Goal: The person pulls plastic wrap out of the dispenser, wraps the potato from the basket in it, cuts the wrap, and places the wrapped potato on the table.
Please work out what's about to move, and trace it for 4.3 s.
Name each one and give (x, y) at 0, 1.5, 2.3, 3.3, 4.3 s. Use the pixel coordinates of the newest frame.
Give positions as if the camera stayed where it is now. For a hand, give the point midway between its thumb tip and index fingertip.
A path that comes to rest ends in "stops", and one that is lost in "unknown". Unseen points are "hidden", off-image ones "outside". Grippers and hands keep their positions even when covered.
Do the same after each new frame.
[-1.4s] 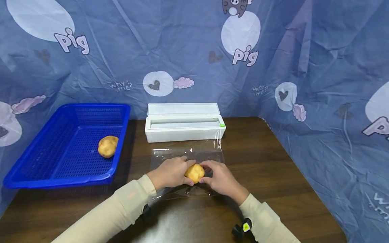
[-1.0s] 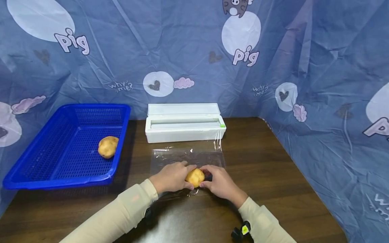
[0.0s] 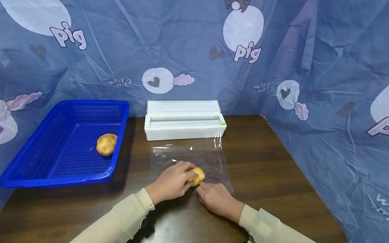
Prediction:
yellow potato: (196, 176) (194, 176) (190, 168) (187, 165) (189, 160)
clear plastic wrap sheet: (190, 167) (187, 160) (188, 158) (187, 157) (189, 153)
left hand: (194, 177) (192, 174) (193, 163) (187, 155) (187, 149)
right hand: (198, 188) (192, 172) (193, 163) unknown

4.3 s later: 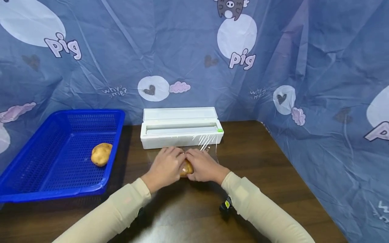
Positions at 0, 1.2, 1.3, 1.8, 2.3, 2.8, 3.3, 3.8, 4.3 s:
yellow potato: (185, 168) (187, 164) (187, 164) (186, 160) (187, 159) (193, 159) hidden hidden hidden
clear plastic wrap sheet: (185, 160) (185, 157) (185, 157) (185, 154) (185, 153) (196, 158) (185, 160) stops
left hand: (183, 157) (184, 163) (184, 162) (184, 159) (184, 159) (195, 156) (218, 133) stops
right hand: (184, 164) (184, 160) (185, 160) (184, 154) (188, 149) (214, 131) stops

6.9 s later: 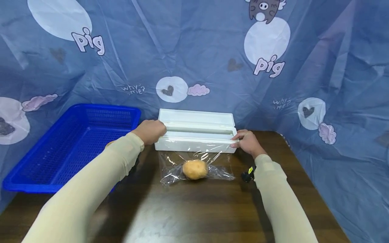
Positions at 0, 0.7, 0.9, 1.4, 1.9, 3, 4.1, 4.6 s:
left hand: (157, 134) (164, 135) (173, 137) (171, 153) (172, 153) (166, 150) (167, 172) (197, 162)
right hand: (228, 142) (233, 139) (233, 142) (235, 146) (235, 148) (235, 145) (235, 175) (197, 164)

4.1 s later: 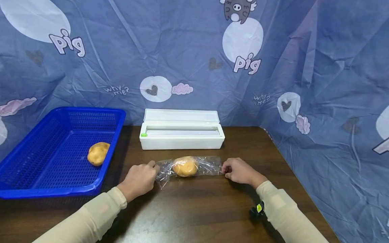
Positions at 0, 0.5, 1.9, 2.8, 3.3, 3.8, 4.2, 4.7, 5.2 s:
yellow potato: (185, 167) (186, 166) (187, 167) (187, 167) (189, 166) (190, 161) (195, 163) (186, 176) (183, 176)
clear plastic wrap sheet: (188, 167) (186, 166) (187, 167) (187, 167) (190, 166) (190, 161) (193, 167) (185, 177) (181, 179)
left hand: (153, 171) (184, 159) (176, 164) (176, 162) (186, 162) (193, 158) (194, 156) (186, 165) (183, 162)
right hand: (221, 169) (184, 161) (193, 164) (196, 163) (198, 164) (212, 128) (197, 144) (184, 156) (182, 156)

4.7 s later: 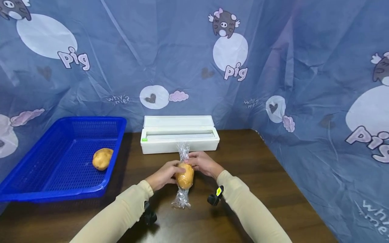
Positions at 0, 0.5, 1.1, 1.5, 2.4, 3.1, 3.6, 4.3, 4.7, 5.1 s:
clear plastic wrap sheet: (184, 176) (180, 179) (181, 186) (182, 186) (186, 180) (185, 179) (183, 176) (185, 178) stops
left hand: (184, 165) (181, 163) (180, 163) (180, 172) (188, 175) (186, 168) stops
right hand: (183, 158) (180, 158) (178, 169) (181, 166) (180, 171) (179, 174) (180, 166) (182, 163) stops

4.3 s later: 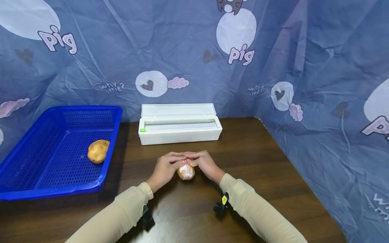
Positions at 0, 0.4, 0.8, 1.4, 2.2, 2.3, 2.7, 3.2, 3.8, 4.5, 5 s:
yellow potato: (186, 170) (188, 170) (188, 168) (187, 168) (188, 167) (188, 168) (187, 172) (186, 170) (127, 134) (74, 154) (74, 164)
clear plastic wrap sheet: (186, 171) (188, 170) (188, 169) (187, 169) (188, 167) (188, 168) (186, 172) (185, 171) (127, 134) (74, 154) (74, 164)
left hand: (185, 157) (186, 158) (185, 159) (186, 160) (187, 164) (187, 165) (190, 166) (187, 167) (135, 131) (79, 151) (77, 160)
right hand: (183, 155) (184, 155) (184, 154) (184, 155) (189, 153) stops

